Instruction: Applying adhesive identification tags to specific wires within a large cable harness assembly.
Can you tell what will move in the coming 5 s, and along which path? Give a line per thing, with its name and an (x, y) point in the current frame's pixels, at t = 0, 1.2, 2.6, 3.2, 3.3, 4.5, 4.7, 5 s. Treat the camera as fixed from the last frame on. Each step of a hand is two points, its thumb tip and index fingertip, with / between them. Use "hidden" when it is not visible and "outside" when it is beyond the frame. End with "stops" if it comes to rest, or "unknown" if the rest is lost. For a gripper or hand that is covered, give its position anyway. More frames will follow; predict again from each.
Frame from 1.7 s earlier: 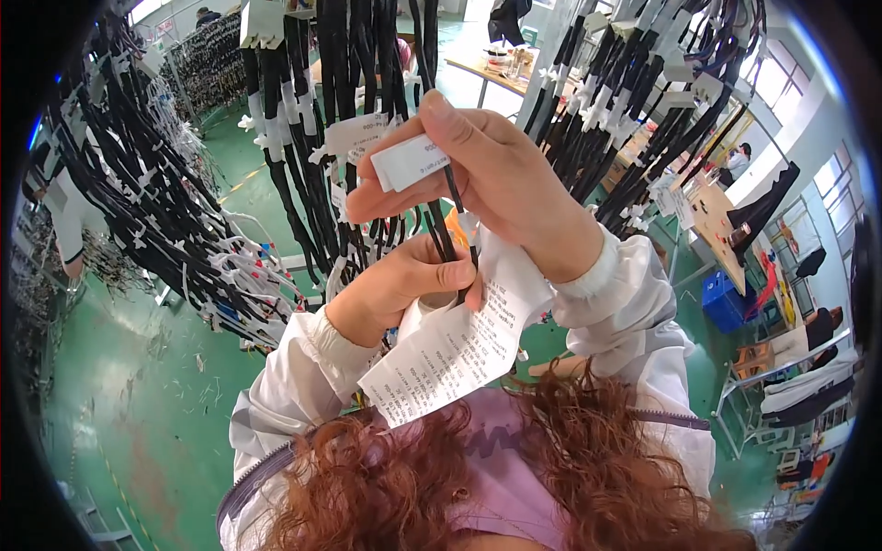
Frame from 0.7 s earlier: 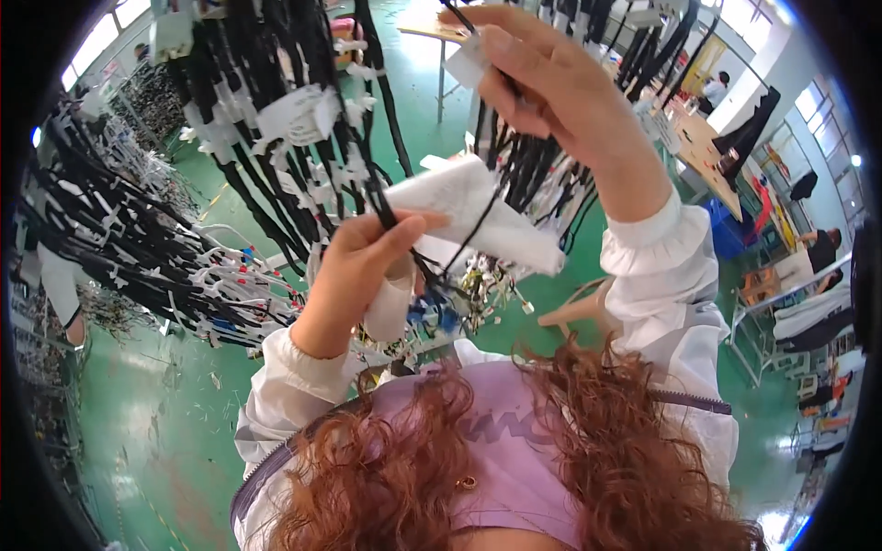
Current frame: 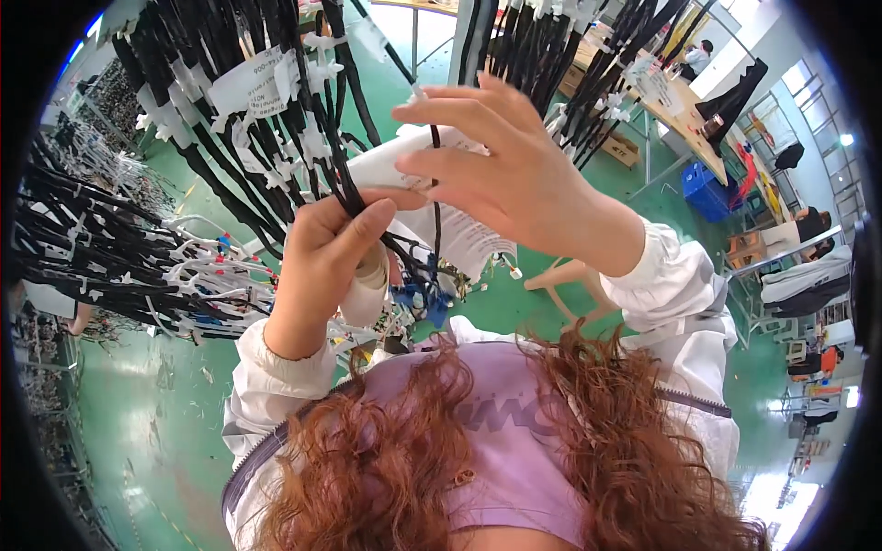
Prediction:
strip of printed white labels: (448, 207) (452, 206) (478, 237) (473, 244) (479, 241) (536, 211) (532, 211) (523, 209)
bunch of black harness wires: (351, 200) (351, 210) (383, 197) (381, 185) (381, 183) (445, 117) (446, 119) (426, 129)
white adhesive tag: hidden (437, 157) (472, 153) (461, 140) (482, 102) (409, 19) (405, 17) (380, 23)
left hand: (387, 200)/(412, 200) (390, 219)/(415, 226) (422, 211)/(423, 208) (428, 194)/(429, 208) (427, 190)/(431, 206) (476, 114)/(484, 147) (472, 111)/(484, 142) (458, 117)/(468, 164)
right hand: (450, 191)/(424, 170) (463, 163)/(458, 158) (509, 115)/(492, 122) (486, 117)/(471, 111) (500, 94)/(483, 87) (436, 3)/(421, 2) outside outside

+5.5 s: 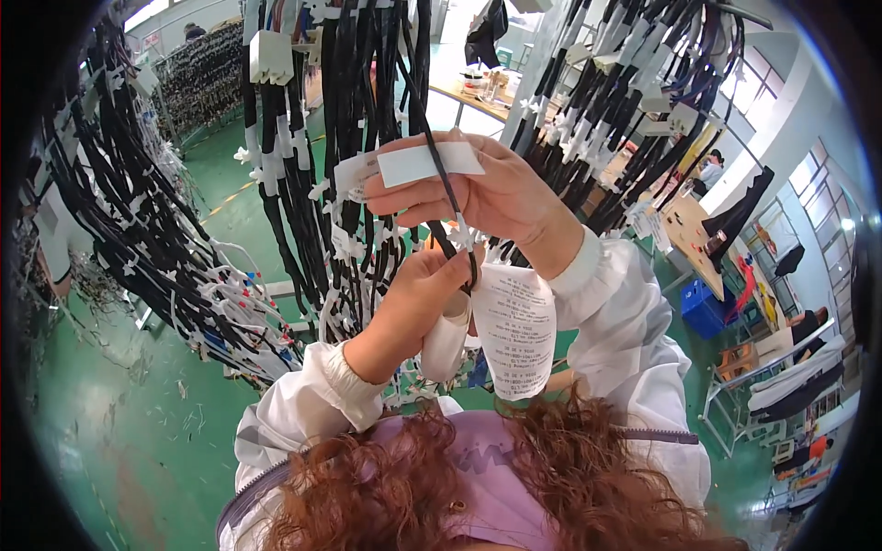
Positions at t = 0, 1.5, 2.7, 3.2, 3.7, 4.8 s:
strip of printed white labels: (517, 324) (501, 223) (500, 181) (500, 203) (525, 225) (513, 132)
bunch of black harness wires: (446, 244) (441, 217) (438, 176) stops
white adhesive tag: (430, 163) (495, 131) (520, 127) (475, 157) (491, 146) (464, 167)
left hand: (467, 245)/(472, 288) (468, 221)/(471, 218) (469, 173)/(476, 169) (461, 176)/(472, 178) (475, 169)/(473, 174) (473, 182)/(470, 179)
right hand: (462, 129)/(383, 153) (519, 146)/(486, 137) (553, 145)/(523, 141) (495, 134)/(482, 153) (502, 158)/(492, 117) (493, 187)/(455, 107)

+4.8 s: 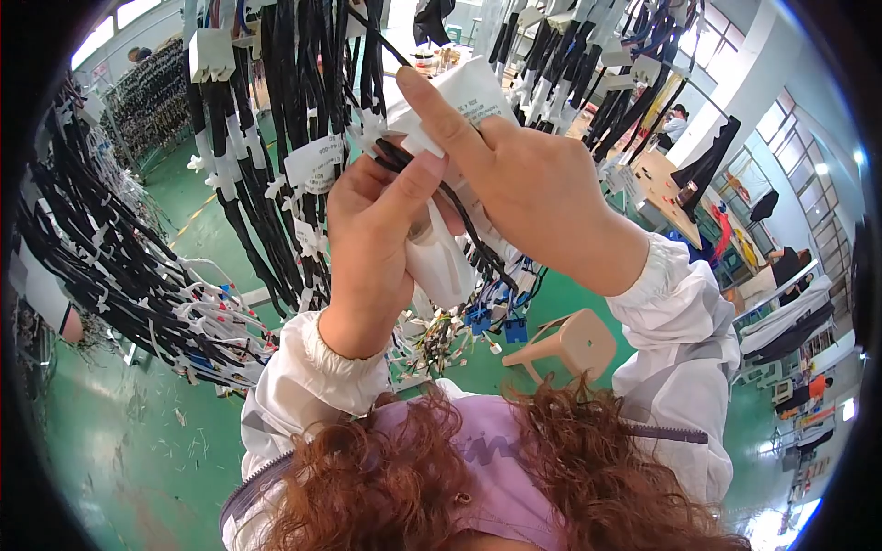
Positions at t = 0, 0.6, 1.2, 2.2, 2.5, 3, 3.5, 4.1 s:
strip of printed white labels: (469, 99) (467, 106) (487, 199) (411, 251) (427, 256) (445, 262) (436, 261) (440, 322)
bunch of black harness wires: (393, 157) (387, 156) (381, 178) (344, 211) (353, 231) (375, 252) (381, 255) (396, 247)
white adhesive tag: (422, 142) (406, 140) (429, 127) (372, 137) stops
white adhesive tag: hidden hidden hidden hidden (436, 244) (445, 268) (420, 250) (420, 240)
left hand: (433, 156)/(429, 153) (424, 157)/(432, 165) (411, 176)/(422, 174) (374, 243)/(375, 241) (389, 258)/(375, 249) (412, 284)/(394, 266) (413, 288)/(389, 249) (416, 276)/(395, 240)
right hand: (454, 159)/(404, 81) (458, 159)/(393, 94) (431, 109)/(446, 131) (433, 257)/(454, 220) (459, 246)/(466, 224) (479, 259)/(475, 252) (442, 281)/(436, 261) (437, 271)/(444, 264)

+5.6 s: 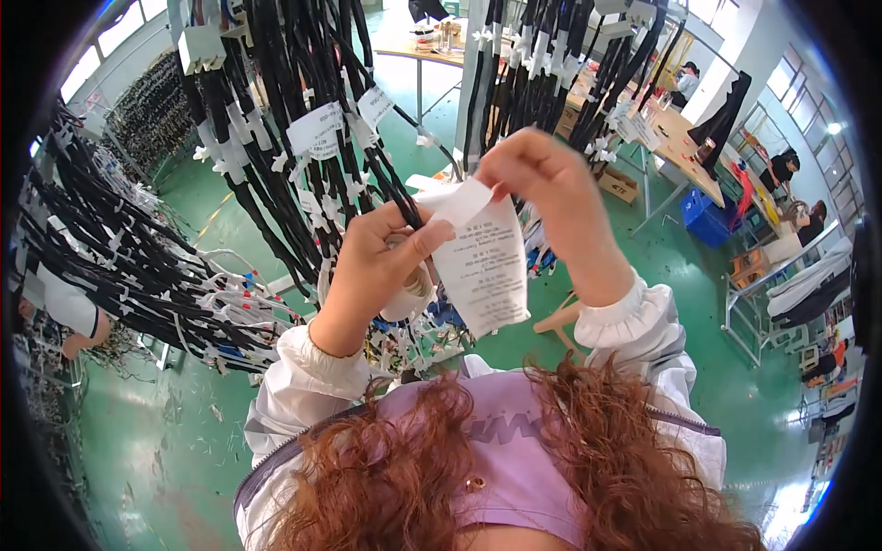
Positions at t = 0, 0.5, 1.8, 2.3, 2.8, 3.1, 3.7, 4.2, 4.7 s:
strip of printed white labels: (485, 269) (490, 260) (546, 203) (569, 256) (586, 281) (570, 248) (568, 241) (562, 236) (560, 248)
bunch of black harness wires: (408, 211) (415, 209) (450, 188) (441, 176) (458, 179) (469, 176) (477, 177) (478, 176) (474, 187)
white adhesive tag: (462, 204) (495, 157) (554, 52) outside outside (464, 18) (422, 51) (421, 51) (429, 55)
left hand: (442, 228)/(443, 234) (441, 230)/(451, 229) (464, 163)/(500, 192) (474, 172)/(500, 208) (531, 187)/(538, 226) (542, 192)/(542, 217) (544, 190)/(544, 214) (543, 190)/(543, 214) (537, 204)/(531, 227)
right hand: (499, 164)/(485, 169) (513, 148)/(497, 147) (538, 26)/(464, 124) outside/(402, 35) outside/(346, 13) outside/(461, 2) (436, 21)/(417, 14) (434, 23)/(415, 6) (451, 22)/(403, 54)

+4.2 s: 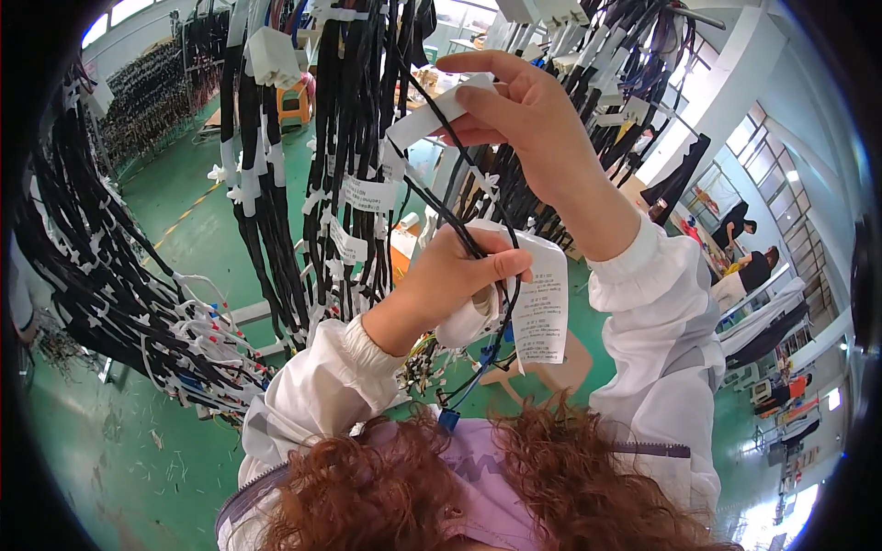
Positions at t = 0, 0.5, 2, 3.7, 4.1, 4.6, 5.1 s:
strip of printed white labels: (540, 300) (539, 311) (545, 312) (498, 278) (488, 301) (496, 246) (467, 242)
bunch of black harness wires: (469, 241) (465, 252) (458, 259) (425, 252) (416, 249) (424, 249) (410, 252)
white adhesive tag: (434, 113) (437, 117) (395, 132) (397, 125) stops
white adhesive tag: hidden hidden hidden hidden hidden (590, 213) (460, 179)
left hand: (527, 259)/(524, 279) (522, 272)/(513, 291) (513, 273)/(507, 293) (467, 263)/(463, 270) (455, 265)/(450, 268) (464, 271)/(456, 274) (438, 260)/(449, 273)
right hand: (463, 93)/(442, 70) (473, 93)/(418, 114) (388, 120)/(376, 161) (524, 256)/(527, 241) (480, 265)/(479, 250) (607, 189)/(580, 187) (476, 161)/(474, 148)

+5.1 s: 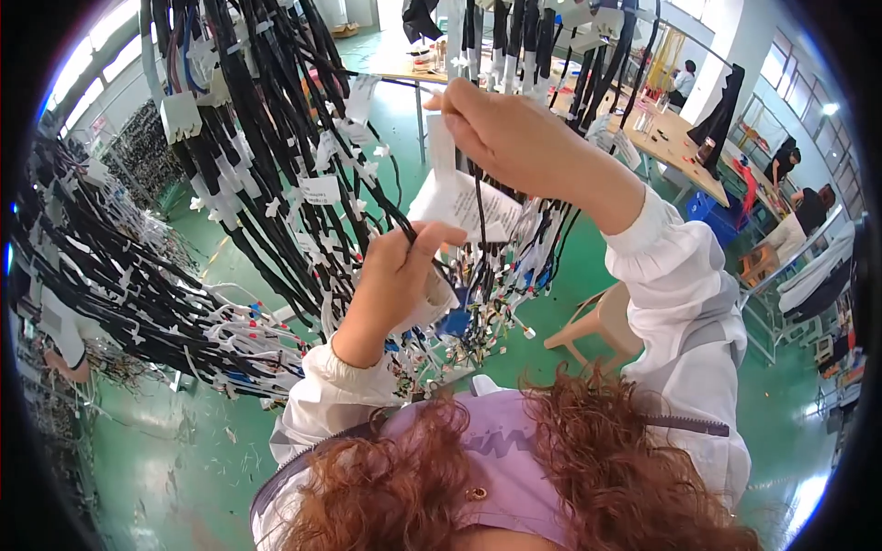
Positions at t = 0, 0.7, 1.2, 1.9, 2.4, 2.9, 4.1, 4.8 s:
strip of printed white labels: (469, 207) (561, 244) (589, 304) (591, 280) (594, 285) (596, 279) (592, 293) (579, 308)
bunch of black harness wires: (405, 227) (473, 216) (479, 240) (520, 212) (530, 219) (537, 208) (541, 213) (535, 223)
white adhesive tag: (441, 145) (454, 68) (485, 150) (429, 58) (461, 70) (453, 57) (403, 95) (395, 86)
left hand: (438, 231)/(456, 242) (517, 214)/(527, 268) (530, 254)/(529, 319) (564, 227)/(551, 280) (568, 231)/(555, 285) (577, 222)/(560, 270) (569, 233)/(554, 277) (557, 240)/(549, 280)
right hand: (452, 122)/(450, 109) (490, 44)/(485, 40) (463, 105)/(473, 99) (463, 24)/(460, 36) (500, 42)/(487, 58) (495, 23)/(488, 46) (438, 56)/(426, 73) (441, 51)/(424, 69)

